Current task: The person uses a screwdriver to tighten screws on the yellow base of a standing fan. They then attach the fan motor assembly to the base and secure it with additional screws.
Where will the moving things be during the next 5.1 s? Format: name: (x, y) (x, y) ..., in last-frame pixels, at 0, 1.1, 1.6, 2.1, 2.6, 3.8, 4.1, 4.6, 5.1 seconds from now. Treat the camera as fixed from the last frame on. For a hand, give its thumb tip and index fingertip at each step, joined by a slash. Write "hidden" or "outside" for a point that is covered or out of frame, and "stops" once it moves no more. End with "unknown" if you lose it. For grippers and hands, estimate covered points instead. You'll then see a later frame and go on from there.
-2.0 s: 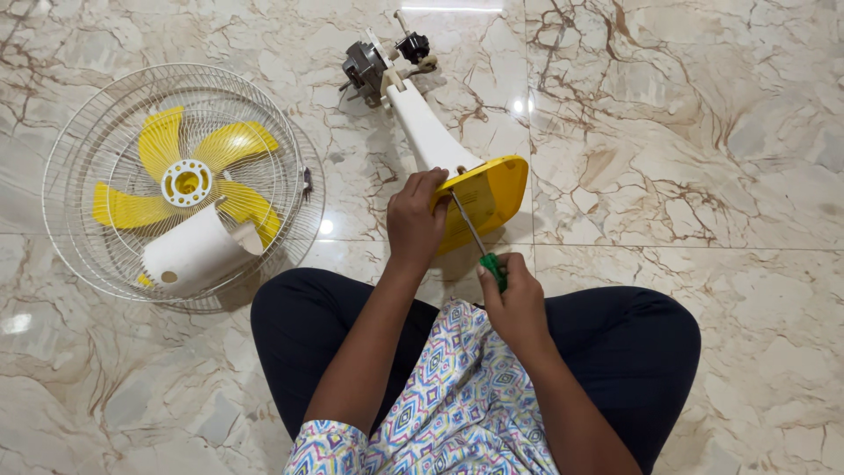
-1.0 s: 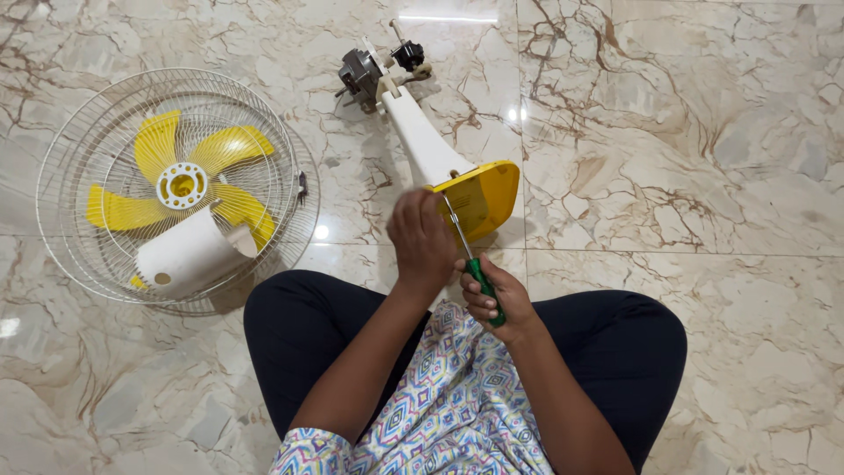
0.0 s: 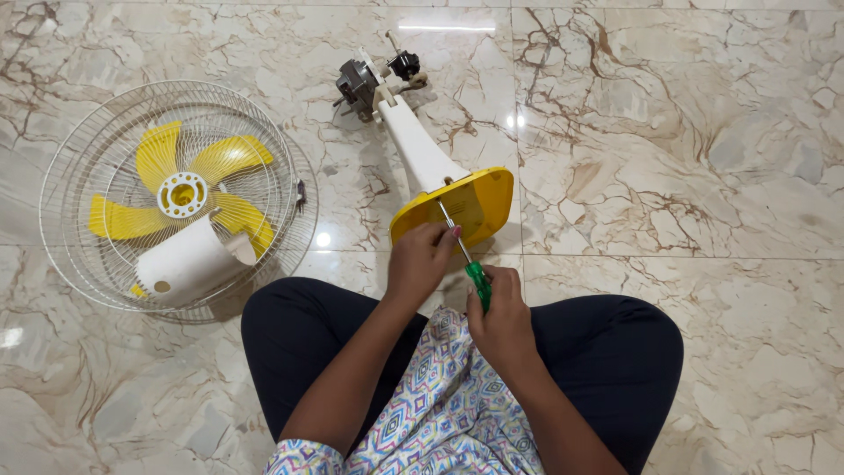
left hand: (455, 234)/(449, 236) (429, 224)/(433, 185) (426, 223)/(433, 184) (427, 224)/(436, 186) (451, 233)/(439, 231) (417, 220)/(429, 188) stops
right hand: (471, 289)/(483, 268) (477, 277)/(471, 276) (472, 275)/(482, 264) (477, 267)/(453, 275) (496, 264)/(481, 274) (475, 281)/(482, 280) (483, 278)/(470, 288) (474, 283)/(486, 277) (477, 276)/(472, 285)

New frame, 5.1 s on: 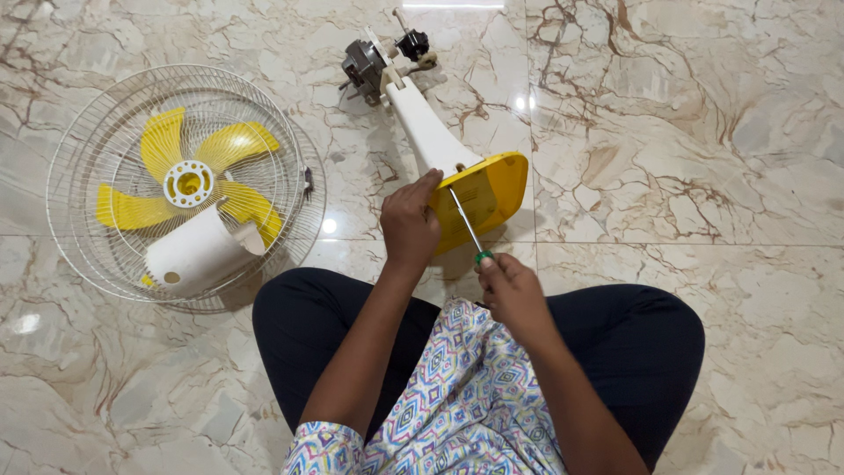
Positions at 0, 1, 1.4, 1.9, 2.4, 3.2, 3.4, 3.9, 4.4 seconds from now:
green-handled screwdriver: (477, 245) (499, 242) (494, 249) (493, 249) (488, 247) stops
left hand: (422, 207)/(441, 173) (540, 366)/(583, 356) outside (585, 470)/outside (410, 217)/(425, 171) (419, 212)/(442, 172) stops
right hand: (487, 262)/(482, 271) (502, 270)/(512, 251) (498, 270)/(510, 251) (495, 268)/(508, 250) (493, 267)/(504, 248) (492, 266)/(502, 248) (492, 266)/(503, 248) (489, 265)/(496, 253) (505, 256)/(496, 258)

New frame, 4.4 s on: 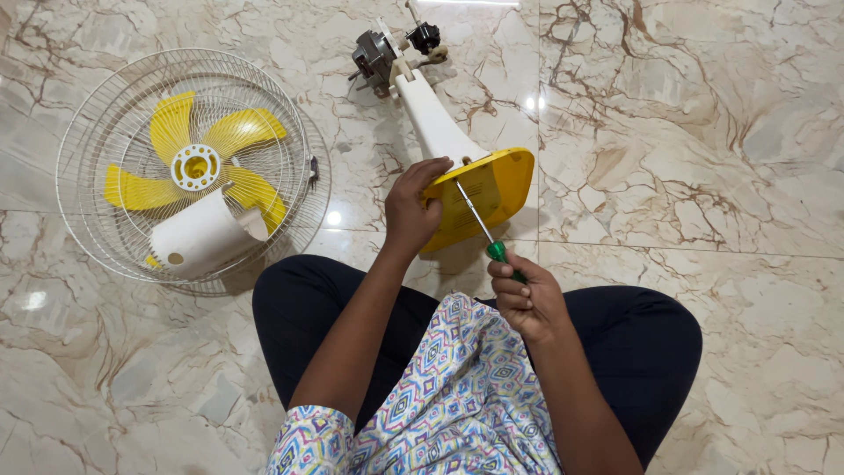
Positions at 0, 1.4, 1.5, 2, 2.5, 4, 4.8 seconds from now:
green-handled screwdriver: (491, 240) (583, 238) (580, 244) (584, 287) stops
white fan stand with yellow base: (451, 149) (447, 152) (447, 152) (447, 152) (433, 174) (565, 251) (584, 243)
grey fan motor with white mounting plate: (374, 55) (374, 55) (374, 55) (374, 55) (374, 55) (408, 129) (402, 181)
left hand: (428, 201)/(449, 164) (395, 146)/(393, 138) (384, 141)/(383, 134) (389, 146)/(389, 142) (395, 152)/(394, 150) (496, 220)/(503, 212) (501, 242)/(510, 242)
right hand: (511, 253)/(502, 254) (590, 250)/(589, 234) (589, 254)/(587, 241) (481, 115)/(485, 113) (424, 175)/(450, 174) (530, 273)/(551, 224) (552, 272)/(553, 223)

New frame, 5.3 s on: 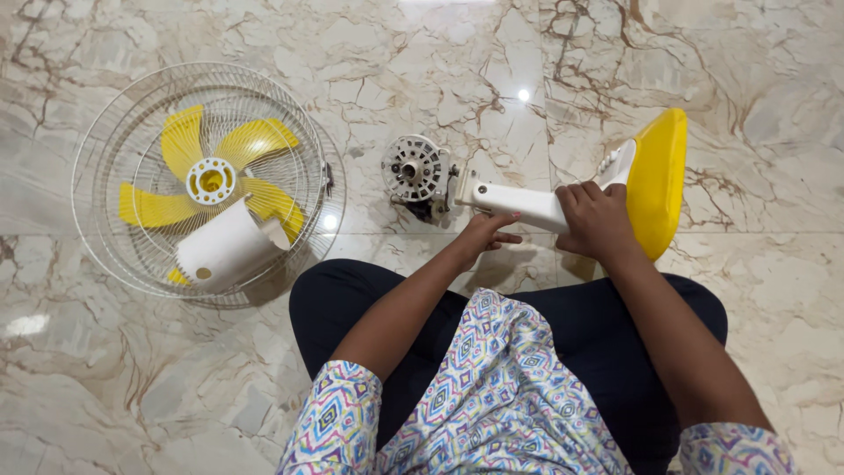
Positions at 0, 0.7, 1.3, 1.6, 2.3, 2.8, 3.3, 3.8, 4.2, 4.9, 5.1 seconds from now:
white fan stand with yellow base: (600, 203) (605, 192) (616, 189) (612, 193) (608, 195) (616, 196) (614, 194) (608, 192) (604, 192) (616, 196) (621, 198)
grey fan motor with white mounting plate: (414, 169) (399, 182) (393, 188) (392, 188) (396, 185) (397, 185) (406, 185) stops
left hand: (513, 217)/(516, 219) (382, 153)/(374, 177) (375, 154)/(380, 186) (374, 154)/(381, 182) (380, 152)/(382, 177) (387, 151)/(386, 174) (397, 149)/(395, 172) (400, 150)/(394, 175) (400, 149)/(389, 176) (399, 149)/(394, 175) (394, 155)/(389, 181)
right hand: (563, 239)/(563, 194) (565, 234)/(558, 194) (582, 229)/(572, 195) (578, 228)/(569, 200) (520, 229)/(519, 202) (520, 224)/(523, 201) (517, 230)/(518, 200) (514, 230)/(513, 202) (513, 232)/(509, 204) (515, 221)/(509, 200) (513, 219)/(509, 200)

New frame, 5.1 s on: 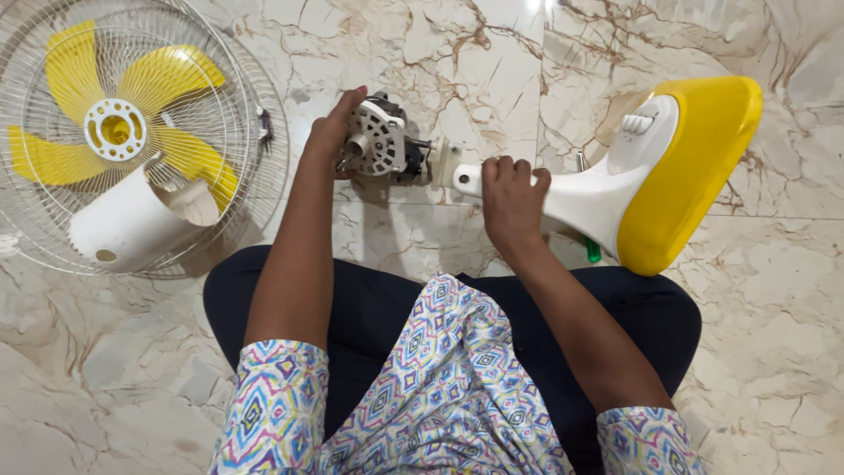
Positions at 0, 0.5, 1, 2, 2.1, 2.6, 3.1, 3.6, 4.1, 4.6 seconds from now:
white fan stand with yellow base: (618, 191) (618, 188) (626, 183) (616, 181) (616, 181) (618, 177) (624, 175) (624, 171) (635, 159) (616, 157)
grey fan motor with white mounting plate: (376, 135) (377, 138) (385, 140) (385, 137) (385, 137) (382, 137) (379, 139) (376, 133) (368, 107) (401, 96)
left hand: (359, 98)/(360, 125) (358, 98)/(360, 127) (366, 99)/(351, 128) (365, 100)/(355, 126) (362, 99)/(358, 125) (358, 103)/(367, 121) (358, 107)/(366, 128) (347, 106)/(362, 119) (332, 95)/(365, 96) (373, 121)/(359, 89)
right hand: (496, 186)/(494, 164) (500, 191)/(492, 171) (492, 198)/(497, 168) (488, 196)/(489, 162) (486, 196)/(488, 163) (486, 195)/(488, 160) (486, 193)/(494, 156) (487, 186)/(484, 153) (508, 164)/(504, 138) (501, 175)/(528, 154)

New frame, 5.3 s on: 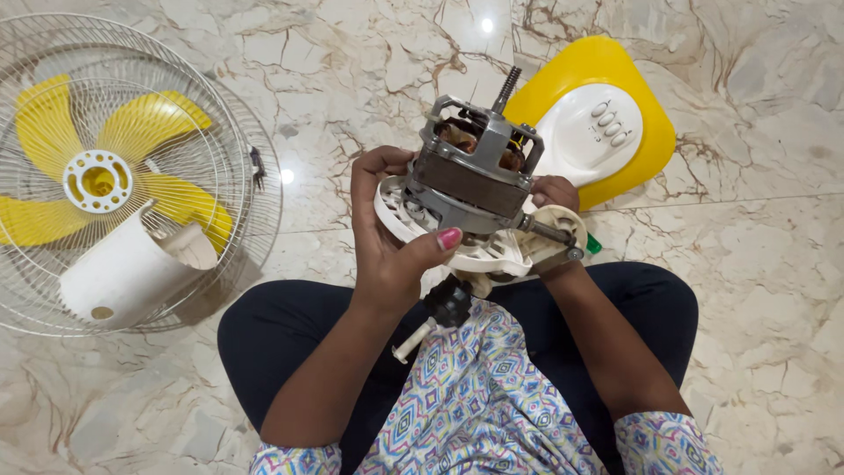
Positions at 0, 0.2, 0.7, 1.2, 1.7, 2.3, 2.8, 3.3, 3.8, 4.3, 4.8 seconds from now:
white fan stand with yellow base: (574, 156) (569, 154) (561, 152) (582, 163) (625, 190) (668, 168) (656, 166) (638, 174) (639, 176) (638, 181) (633, 184)
grey fan motor with white mounting plate: (468, 181) (470, 176) (456, 177) (462, 184) (381, 139) (368, 136) (399, 158) (413, 161) (398, 155) (407, 158) (443, 160)
left hand: (454, 236)/(406, 153) (452, 233)/(408, 154) (433, 243)/(384, 159) (440, 249)/(386, 157) (346, 177)/(341, 130) (328, 172)/(331, 124) (383, 216)/(336, 145) (399, 220)/(351, 149) (384, 207)/(338, 147) (402, 209)/(343, 148) (454, 220)/(390, 156)
right hand: (530, 199)/(539, 186) (528, 207)/(539, 193) (531, 236)/(554, 210) (521, 228)/(546, 194) (511, 222)/(520, 186) (529, 194)/(545, 171) (527, 194)/(536, 174) (516, 201)/(527, 176) (516, 200)/(530, 178) (511, 200)/(525, 175) (508, 214)/(518, 183)

